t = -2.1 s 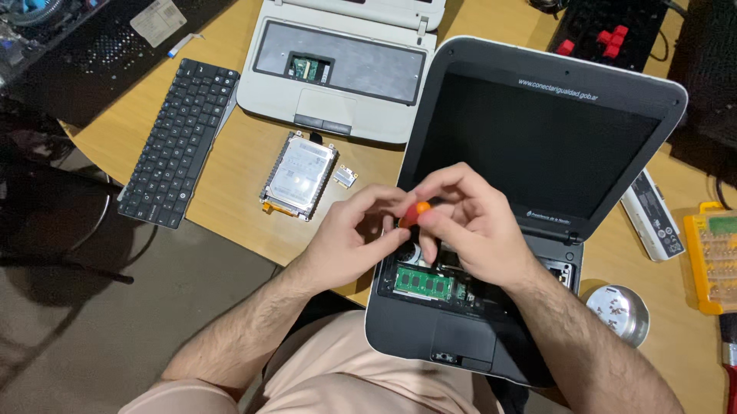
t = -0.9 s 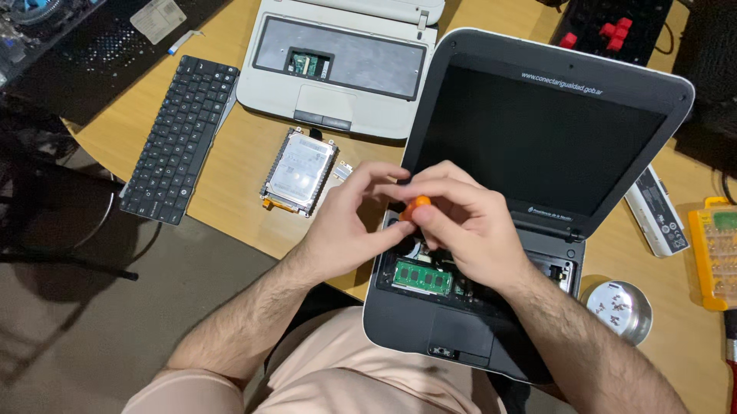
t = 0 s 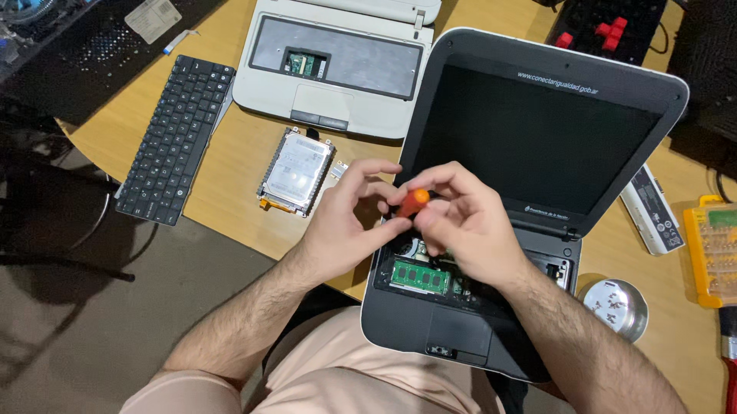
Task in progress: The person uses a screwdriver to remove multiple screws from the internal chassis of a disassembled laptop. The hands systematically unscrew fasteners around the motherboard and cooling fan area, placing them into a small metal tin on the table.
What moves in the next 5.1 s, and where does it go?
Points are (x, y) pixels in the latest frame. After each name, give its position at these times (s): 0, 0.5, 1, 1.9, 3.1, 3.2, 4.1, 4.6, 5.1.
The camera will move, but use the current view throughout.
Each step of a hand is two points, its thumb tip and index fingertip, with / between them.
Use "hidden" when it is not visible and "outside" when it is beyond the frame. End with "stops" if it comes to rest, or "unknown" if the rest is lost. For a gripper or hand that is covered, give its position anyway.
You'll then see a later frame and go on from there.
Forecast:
red and orange screwdriver: (413, 202) (409, 210) (418, 196) (428, 193) (426, 199) (425, 199) (428, 201) (419, 209) (412, 202)
left hand: (406, 224)/(399, 169) (408, 228)/(403, 173) (381, 230)/(387, 194) (389, 231)/(386, 212) (392, 230)/(387, 208) (392, 230)/(387, 208) (392, 229)/(388, 207) (390, 232)/(392, 208) (400, 213)/(412, 202)
right hand: (420, 208)/(405, 182) (406, 221)/(399, 195) (416, 199)/(408, 171) (416, 201)/(426, 176) (412, 206)/(419, 182) (412, 207)/(419, 182) (413, 208)/(421, 185) (405, 216)/(412, 189) (412, 210)/(412, 182)

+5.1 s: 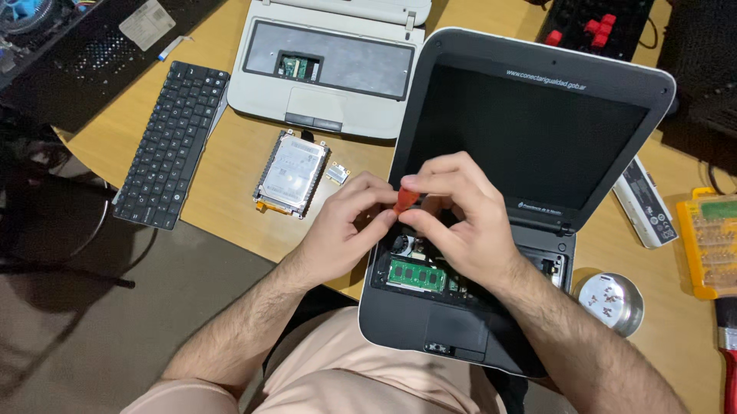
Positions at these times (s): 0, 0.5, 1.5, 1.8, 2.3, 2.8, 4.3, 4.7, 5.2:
red and orange screwdriver: (405, 200) (405, 208) (416, 212) (425, 193) (428, 196) (437, 227) (446, 244) stops
left hand: (394, 212)/(406, 200) (402, 224)/(398, 181) (406, 229)/(397, 179) (385, 234)/(386, 210) (383, 224)/(383, 215) (386, 220)/(378, 215) (381, 233)/(387, 225) (382, 231)/(387, 224) (381, 234)/(380, 221)
right hand: (405, 208)/(405, 181) (417, 205)/(393, 193) (389, 225)/(387, 205) (404, 206)/(403, 188) (401, 207)/(408, 200) (411, 232)/(419, 221) (414, 242)/(422, 241) stops

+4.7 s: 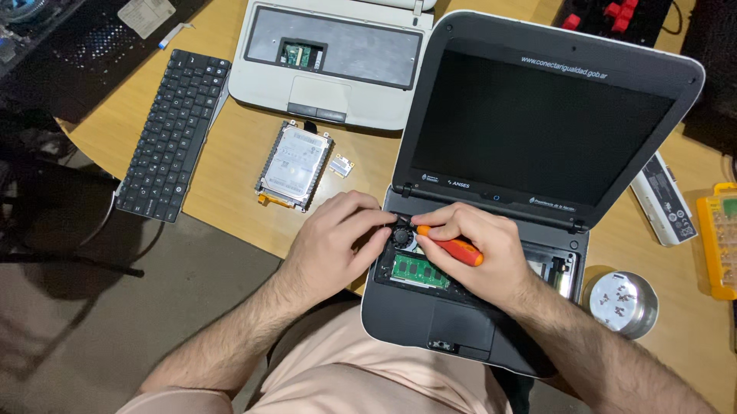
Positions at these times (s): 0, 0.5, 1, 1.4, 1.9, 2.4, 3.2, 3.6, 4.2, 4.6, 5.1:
red and orange screwdriver: (451, 245) (453, 241) (452, 241) (452, 241) (446, 222) (434, 191) (432, 195) (429, 197) (416, 198) (408, 203) (410, 208)
left hand: (387, 227)/(392, 219) (386, 230)/(385, 216) (385, 230)/(384, 217) (386, 229)/(385, 217) (384, 231)/(381, 209) (386, 228)/(382, 199) (388, 229)/(384, 198) (388, 228)/(384, 199) (386, 216)/(397, 195) (406, 214)/(399, 176) (410, 217)/(407, 172)
right hand: (418, 239)/(428, 240) (418, 236)/(428, 236) (419, 235)/(428, 236) (419, 236)/(427, 236) (419, 234)/(435, 215) (410, 205)/(421, 189) (414, 215)/(424, 174) (411, 205)/(415, 173) (414, 205)/(414, 170) (413, 205)/(400, 188) (412, 203)/(404, 195)

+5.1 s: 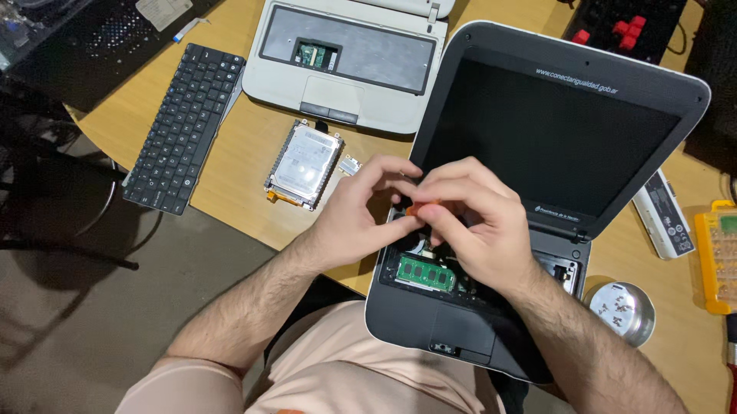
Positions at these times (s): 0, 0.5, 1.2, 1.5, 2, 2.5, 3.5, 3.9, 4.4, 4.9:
red and orange screwdriver: (420, 209) (424, 200) (423, 206) (427, 208) (455, 231) (453, 252) (452, 243) (439, 239) (428, 236) (420, 232)
left hand: (419, 219)/(418, 174) (414, 217)/(423, 166) (417, 221)/(424, 166) (420, 222)/(418, 169) (383, 221)/(389, 214) (389, 226)/(392, 214) (389, 226)/(389, 215) stops
right hand: (424, 205)/(416, 196) (432, 200)/(430, 184) (431, 205)/(415, 192) (411, 215)/(403, 187) (428, 235)/(440, 220) (428, 246)/(440, 244) (435, 235)/(429, 229) (429, 235)/(424, 229) (426, 236)/(425, 231) (433, 247)/(428, 233)

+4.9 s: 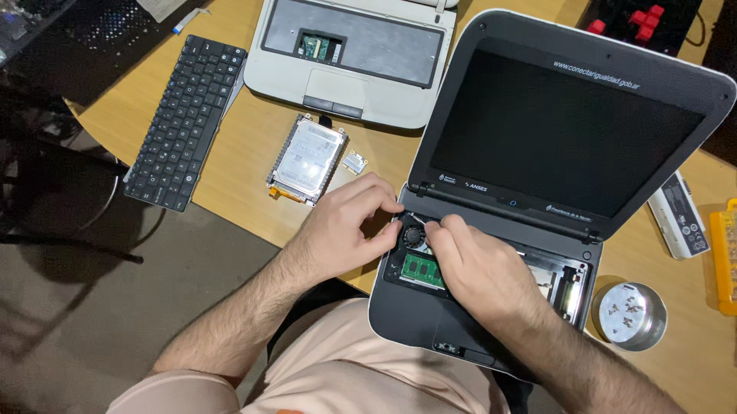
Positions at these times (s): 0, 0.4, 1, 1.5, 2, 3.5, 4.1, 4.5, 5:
red and orange screwdriver: (428, 229) (426, 232) (431, 237) (463, 251) (505, 316) (557, 334) (558, 321) (559, 321) (543, 322)
left hand: (398, 224)/(394, 214) (399, 222)/(407, 205) (398, 219)/(399, 217) (431, 245)/(431, 249) (440, 280)/(424, 268) (387, 233)/(393, 217) (398, 296)/(405, 238) (397, 301)/(402, 240) (398, 304)/(398, 244)
right hand: (442, 245)/(436, 230) (440, 248)/(433, 234) (436, 245)/(433, 229) (436, 247)/(432, 244) (481, 304)/(482, 299) (531, 325)/(553, 320) (536, 316)/(566, 306) (552, 313)/(563, 307) (531, 313)/(546, 305)

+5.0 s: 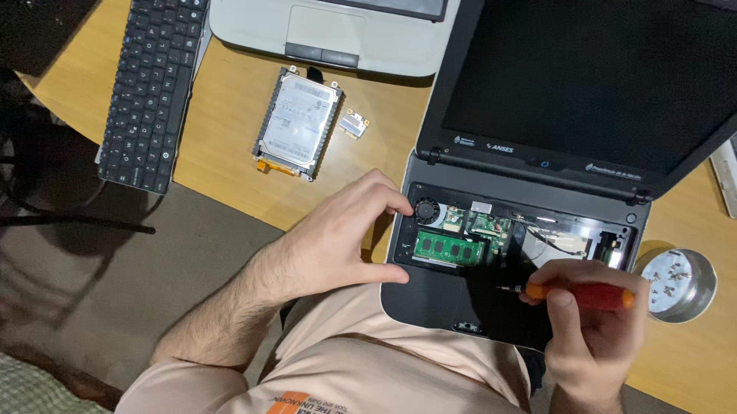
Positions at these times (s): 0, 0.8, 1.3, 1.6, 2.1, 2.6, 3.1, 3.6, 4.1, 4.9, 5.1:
red and orange screwdriver: (573, 294) (611, 298) (664, 327) outside (725, 388) (665, 362) (679, 358) (641, 326) (630, 329) (543, 285) (583, 307)
left hand: (408, 281)/(406, 215) (436, 286)/(429, 261) (492, 325)/(494, 272) (486, 343)/(497, 272) (462, 330)/(479, 269) (473, 332)/(478, 270) (477, 332)/(483, 266) (471, 330)/(482, 271) (480, 301)/(483, 266) (471, 290)/(468, 271) (459, 264)/(447, 265)
right hand: (560, 285)/(578, 276) (600, 288)/(614, 283) (651, 313)/(671, 304) outside (709, 370)/(735, 376) (639, 338)/(674, 347) (653, 335)/(698, 351) (621, 310)/(630, 310) (603, 309)/(621, 312) (521, 285)/(522, 265) (557, 304)/(566, 291)

